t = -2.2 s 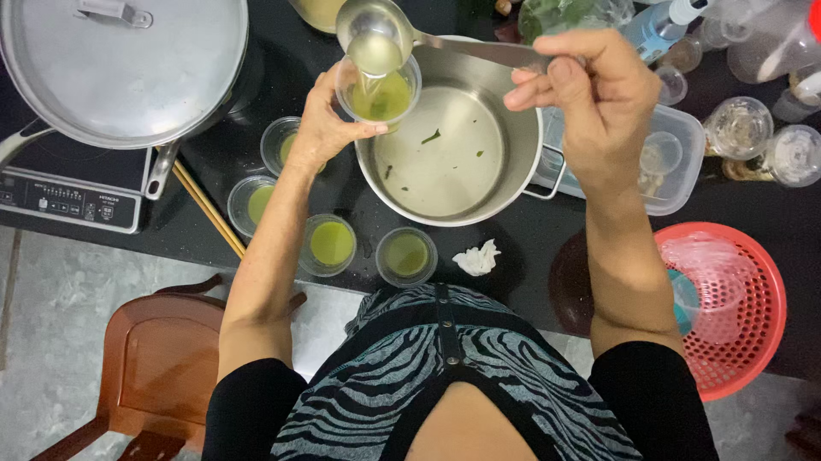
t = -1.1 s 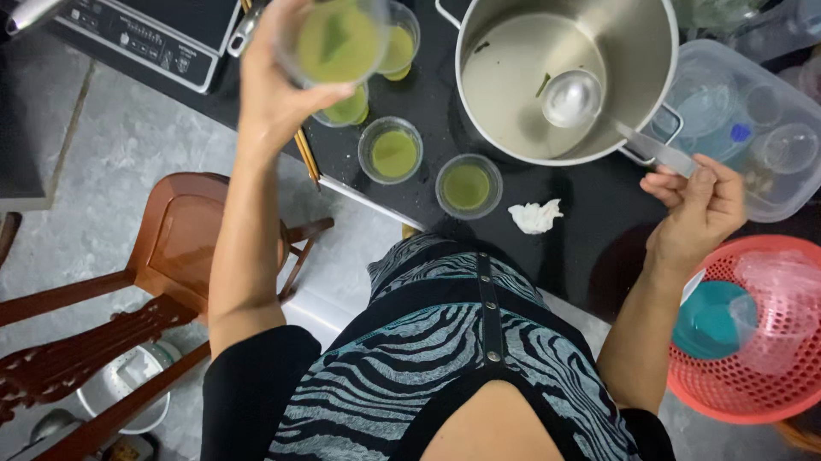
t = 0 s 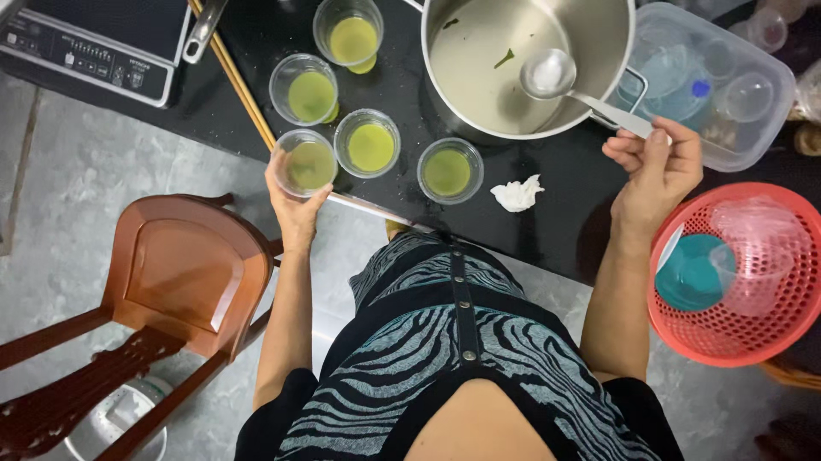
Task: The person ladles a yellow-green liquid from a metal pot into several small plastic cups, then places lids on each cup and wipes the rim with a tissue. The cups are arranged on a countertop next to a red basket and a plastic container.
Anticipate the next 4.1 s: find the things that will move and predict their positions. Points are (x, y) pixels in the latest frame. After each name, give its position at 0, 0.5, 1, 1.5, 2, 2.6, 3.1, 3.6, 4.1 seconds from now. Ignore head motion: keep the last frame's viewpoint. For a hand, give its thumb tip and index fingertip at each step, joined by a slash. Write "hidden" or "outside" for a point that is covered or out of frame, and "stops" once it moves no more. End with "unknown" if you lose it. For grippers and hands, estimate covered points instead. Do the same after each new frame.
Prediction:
metal ladle: (588, 101) (598, 62) (597, 69) (602, 67) (599, 76) (562, 90) (542, 117) (547, 149) (547, 149)
two-handled steel pot: (526, 45) (526, 45) (526, 45) (526, 45) (516, 43) (551, 57) (563, 59) (527, 53) (541, 59)
small clear plastic cup: (305, 164) (304, 157) (333, 190) stops
small clear plastic cup: (740, 269) (740, 269) (740, 269) (740, 269) (740, 269) (740, 269) (740, 269) (740, 269) (732, 306)
left hand: (332, 187)/(282, 151) (337, 183)/(275, 142) (310, 85)/(280, 51) outside outside outside outside outside outside
right hand: (664, 128)/(657, 119) (655, 125)/(649, 115) (673, 118)/(666, 107) (666, 122)/(659, 109) (662, 131)/(654, 118) (622, 143)/(616, 132) (585, 168)/(583, 154) (685, 236)/(710, 228) (759, 328)/(771, 327)

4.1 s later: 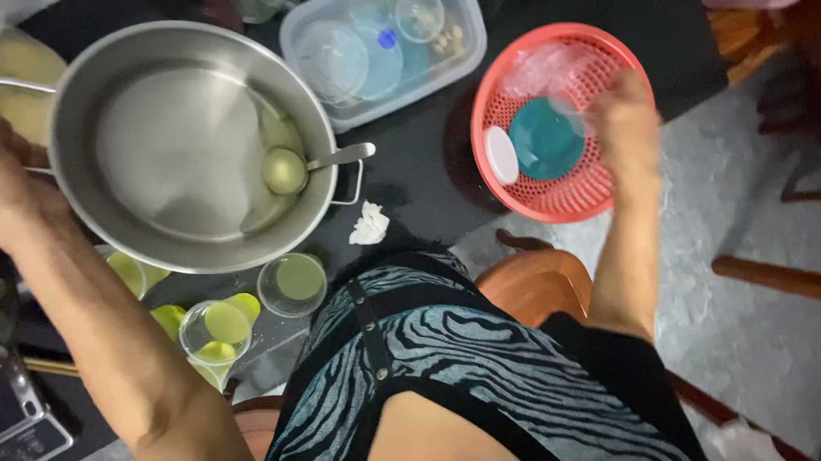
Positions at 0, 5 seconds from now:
metal ladle: (316, 164) (343, 176)
two-handled steel pot: (192, 147) (103, 164)
small clear plastic cup: (576, 113) (250, 234)
left hand: (2, 121)/(20, 135) outside
right hand: (604, 111)/(609, 102) (434, 143)/(414, 143)

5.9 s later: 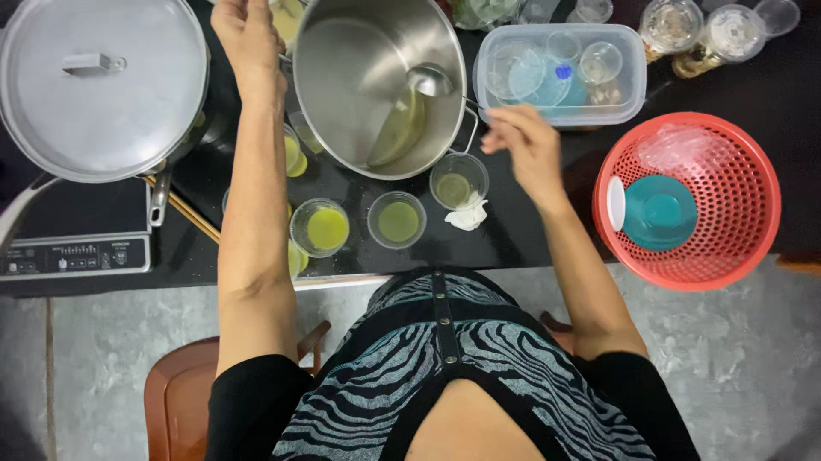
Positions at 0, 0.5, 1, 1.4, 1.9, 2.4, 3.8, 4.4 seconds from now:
metal ladle: (457, 97) (449, 106) (464, 131) (499, 145) (516, 177) (517, 174) (426, 109) (432, 142)
left hand: outside/(260, 3) outside/(275, 1) (270, 11)/(271, 1) (249, 31)/(250, 18) (235, 28)/(239, 16) (236, 25)/(240, 12) (248, 26)/(250, 15) (243, 30)/(246, 19)
right hand: (504, 123)/(491, 116) (489, 112)/(476, 104) (541, 127)/(523, 123) (599, 155)/(578, 144) (616, 190)/(594, 177) (610, 197)/(589, 183) (466, 136)/(451, 129) (500, 121)/(482, 119)

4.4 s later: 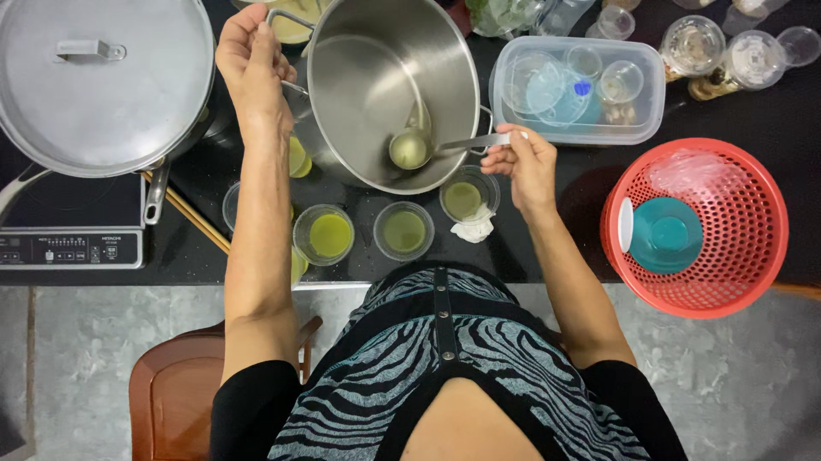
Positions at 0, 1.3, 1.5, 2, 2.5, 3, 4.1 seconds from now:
metal ladle: (446, 147) (530, 185) (528, 184) (518, 146) (440, 105) (420, 131) (526, 187)
left hand: (263, 23)/(266, 12) (262, 23)/(263, 11) (261, 23)/(264, 13) (265, 25)/(266, 14) outside/(269, 9) outside outside/(263, 1)
right hand: (517, 131)/(498, 128) (623, 210)/(600, 199) (613, 220)/(595, 216) (620, 184)/(601, 170) (473, 111)/(466, 112) (486, 94)/(469, 100) (631, 187)/(606, 184)

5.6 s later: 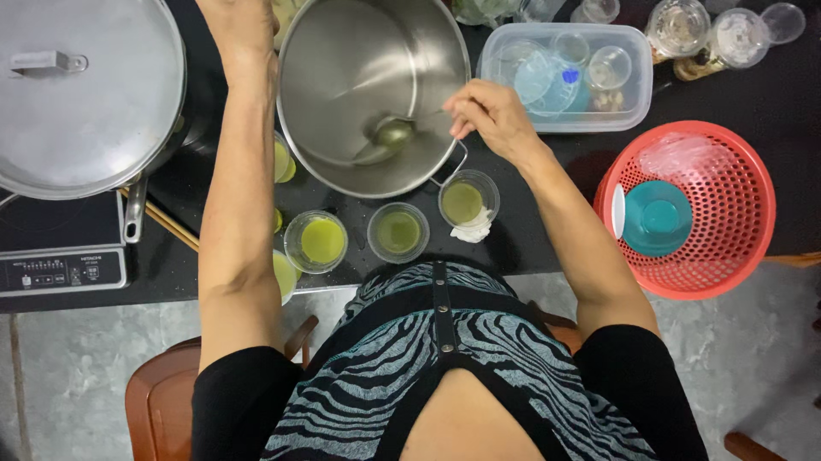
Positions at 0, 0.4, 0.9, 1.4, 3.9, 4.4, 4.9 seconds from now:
metal ladle: (421, 120) (416, 130) (509, 152) (554, 185) (529, 176) (432, 111) (411, 117)
right hand: (458, 99)/(449, 106) (478, 78)/(463, 88) (623, 122)/(597, 128) (651, 198)/(629, 194) (616, 185)/(598, 186) (477, 119)/(467, 120) (457, 75)/(447, 83)

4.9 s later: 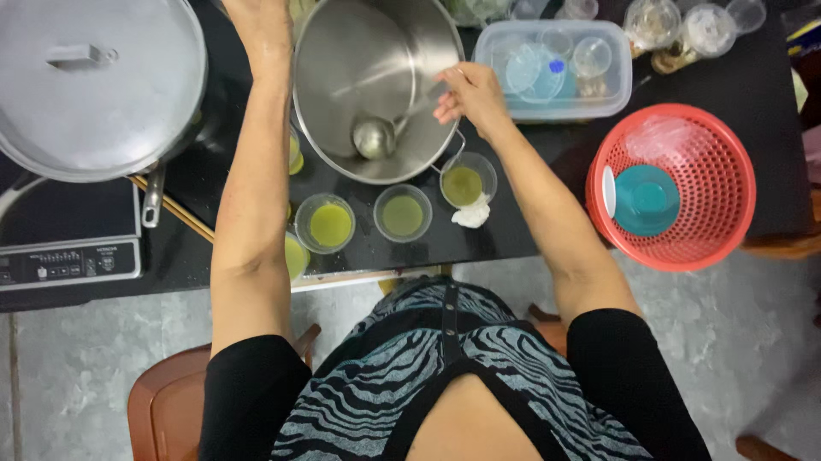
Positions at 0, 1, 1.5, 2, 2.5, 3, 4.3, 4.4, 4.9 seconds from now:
metal ladle: (405, 118) (507, 123) (538, 167) (518, 204) (508, 212) (532, 136) (422, 106) (419, 103) (411, 123)
two-handled steel pot: hidden (367, 82) (356, 100) (356, 100) (356, 100) (356, 100) (353, 105) (359, 104) (355, 128)
right hand: (448, 78)/(439, 86) (625, 103)/(599, 106) (653, 171)/(630, 169) (591, 233)/(577, 228) (580, 240)/(566, 241) (637, 184)/(617, 172) (488, 101)/(474, 101) (488, 99)/(473, 100) (455, 114)/(445, 118)

